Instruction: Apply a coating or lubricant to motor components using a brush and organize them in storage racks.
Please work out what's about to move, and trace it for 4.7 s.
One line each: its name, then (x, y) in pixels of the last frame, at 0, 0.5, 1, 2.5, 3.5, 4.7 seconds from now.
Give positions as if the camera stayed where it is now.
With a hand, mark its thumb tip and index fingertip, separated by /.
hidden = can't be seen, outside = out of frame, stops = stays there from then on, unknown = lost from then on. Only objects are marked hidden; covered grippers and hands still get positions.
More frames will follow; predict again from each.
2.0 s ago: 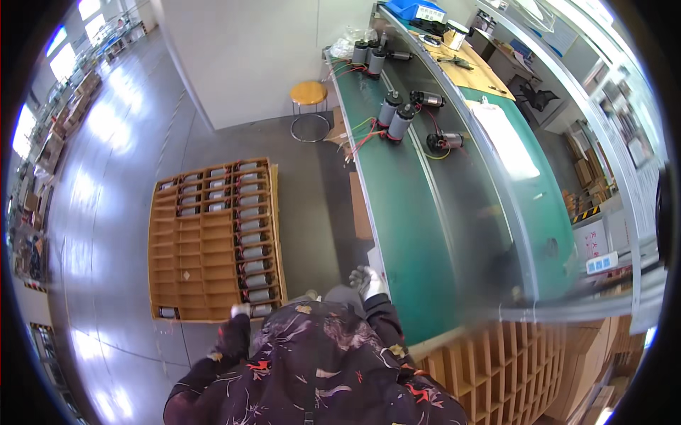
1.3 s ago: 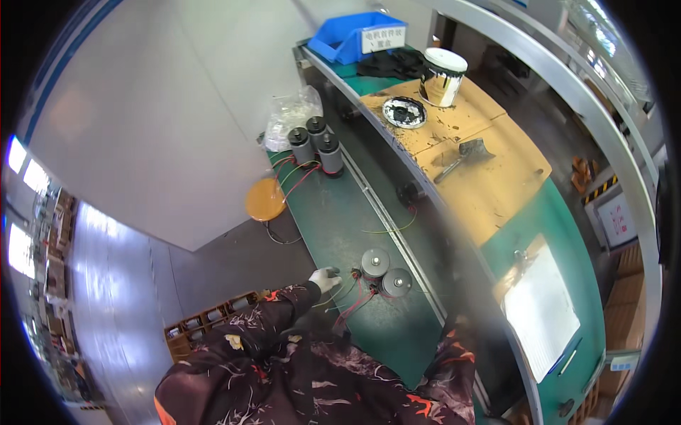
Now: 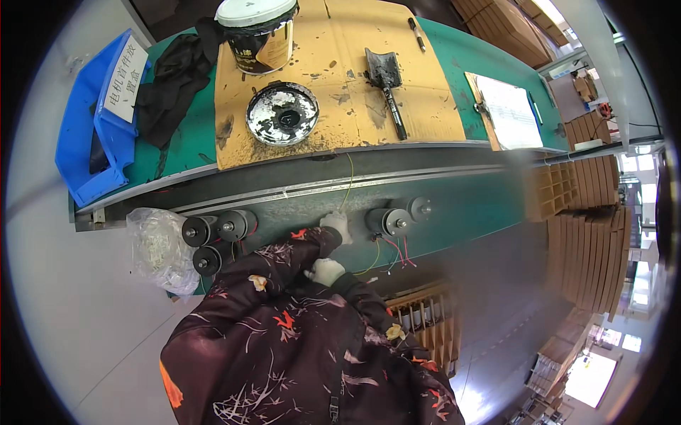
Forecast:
black-handled brush: (394, 110) (394, 110) (394, 110) (313, 173) (305, 193) (328, 212)
gray cylindrical motor with wires: (332, 240) (310, 227) (302, 228) stops
left hand: (351, 238)/(341, 217) (316, 233)/(309, 205) (294, 246)/(282, 243) (292, 291)/(289, 294) stops
right hand: (304, 269)/(316, 270) (309, 277)/(314, 271) (431, 32)/(416, 25) (309, 165)/(314, 157) (299, 192)/(303, 188) (318, 213)/(322, 209)

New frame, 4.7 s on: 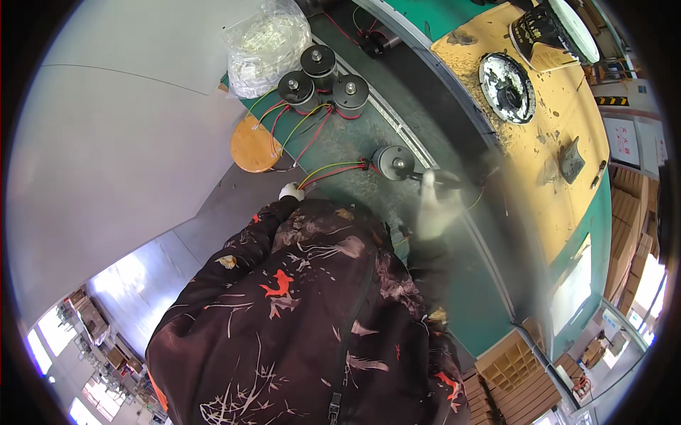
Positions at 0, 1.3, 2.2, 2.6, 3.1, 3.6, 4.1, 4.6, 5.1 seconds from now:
black-handled brush: (433, 180) (548, 125) (414, 175) (420, 179) (420, 182) (415, 187) (435, 195) (441, 218) (447, 271)
gray cylindrical motor with wires: (394, 163) (394, 163) (394, 163) (394, 163) (394, 163) (394, 163) (394, 163) (359, 142) (346, 131)
left hand: (302, 190)/(299, 187) (301, 191)/(299, 189) (301, 191)/(296, 186) (300, 190)/(298, 187) (302, 189)/(296, 187) (303, 190)/(296, 187) (359, 181)/(354, 147) (366, 153)/(344, 123) (360, 158)/(350, 143)
right hand: (428, 170)/(431, 172) (558, 118)/(557, 123) (416, 167)/(419, 171) (420, 170)/(423, 175) (421, 175)/(424, 179) (413, 183)/(419, 182) (449, 194)/(443, 196) (467, 229)/(457, 223) (466, 280)/(461, 271)

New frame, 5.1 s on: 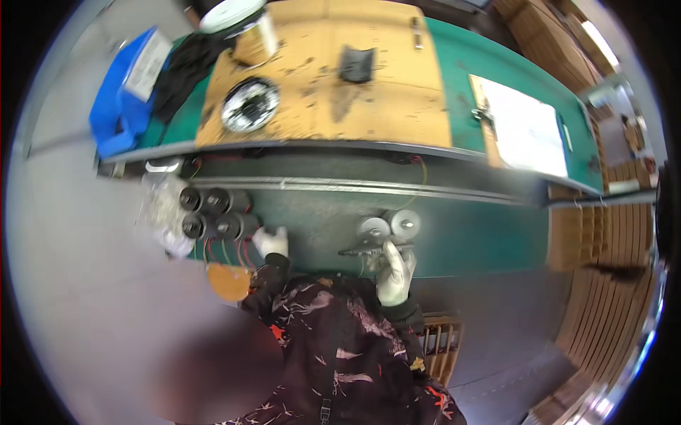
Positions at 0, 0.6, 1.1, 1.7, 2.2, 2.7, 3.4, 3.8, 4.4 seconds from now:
black-handled brush: (372, 251) (411, 286) (402, 262) hidden hidden (339, 61) (352, 175) (352, 182) (348, 185)
gray cylindrical motor with wires: (402, 158) (403, 166) (317, 201) (302, 201) (294, 205) stops
left hand: (280, 228)/(266, 225) (397, 168)/(394, 160) (319, 222)/(308, 202) (320, 209)/(309, 191) (318, 215)/(288, 192) (292, 229)/(289, 229) (280, 269)/(279, 268) stops
right hand: (390, 243)/(383, 240) (437, 290)/(430, 285) (418, 260)/(407, 257) (404, 240)/(390, 240) (381, 201)/(372, 203) (275, 71)/(285, 68) (306, 180)/(315, 179) (316, 185)/(324, 184) (313, 189)/(318, 188)

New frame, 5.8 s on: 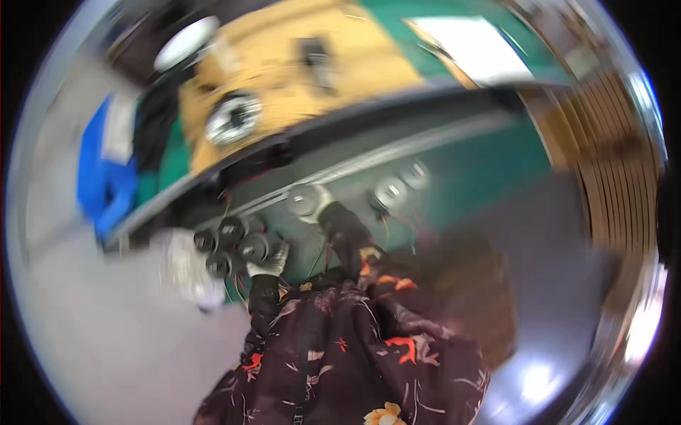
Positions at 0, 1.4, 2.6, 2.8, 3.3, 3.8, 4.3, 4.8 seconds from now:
gray cylindrical motor with wires: (259, 248) (409, 313) (443, 364) stops
gray cylindrical motor with wires: (304, 200) (396, 395) (448, 349) (447, 349) (443, 348) stops
left hand: (244, 248)/(264, 241) (405, 303)/(398, 303) (435, 365)/(437, 356) (436, 368)/(438, 359) (440, 358)/(445, 355) (429, 344)/(440, 335) stops
right hand: (305, 186)/(297, 190) (402, 396)/(396, 390) (406, 369)/(408, 367) (406, 371)/(407, 370) (411, 372)/(411, 371) (411, 366)/(410, 364) stops

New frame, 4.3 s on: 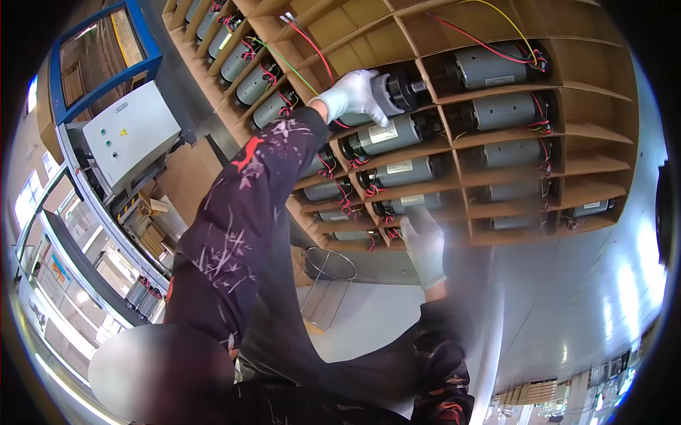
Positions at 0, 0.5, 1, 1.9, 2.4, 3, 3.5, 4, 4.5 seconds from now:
gray cylindrical motor with wires: (383, 96) (382, 97) (361, 97) (368, 97) stops
left hand: (382, 120)/(380, 80) (373, 121)/(360, 84) (335, 175)/(330, 169) (364, 146)/(363, 121) (350, 140)/(353, 132) (355, 141)/(359, 135) (382, 146)/(381, 116) (493, 98)/(482, 114) (471, 112)/(454, 104)
right hand: (407, 216)/(410, 210) (412, 215)/(415, 210) (346, 148)/(350, 148) (393, 112)/(400, 110) (382, 140)/(380, 125) (395, 133)/(403, 125) (552, 69)/(535, 62) (492, 133)/(497, 118) (502, 110)/(497, 89)

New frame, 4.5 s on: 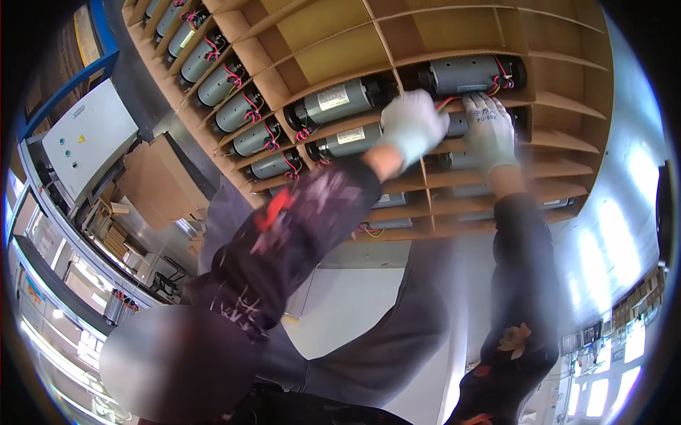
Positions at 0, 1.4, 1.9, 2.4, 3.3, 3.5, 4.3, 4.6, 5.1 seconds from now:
gray cylindrical motor with wires: hidden hidden hidden hidden (117, 311) (118, 298) (129, 317) (144, 327) (147, 352)
left hand: (437, 118)/(421, 109) (295, 244)/(293, 226) (293, 237)/(292, 219) (168, 267)/(167, 252) (160, 317)/(155, 317) (156, 316)/(148, 316) (151, 312)/(158, 311) (147, 307)/(150, 304) (147, 331)/(152, 335)
right hand: (468, 115)/(464, 94) (434, 105)/(437, 99) (449, 111)/(455, 104) (327, 344)/(333, 334) (144, 321)/(141, 314) (126, 287)/(121, 279) (148, 310)/(147, 303) (173, 330)/(175, 323) (143, 362)/(145, 356)

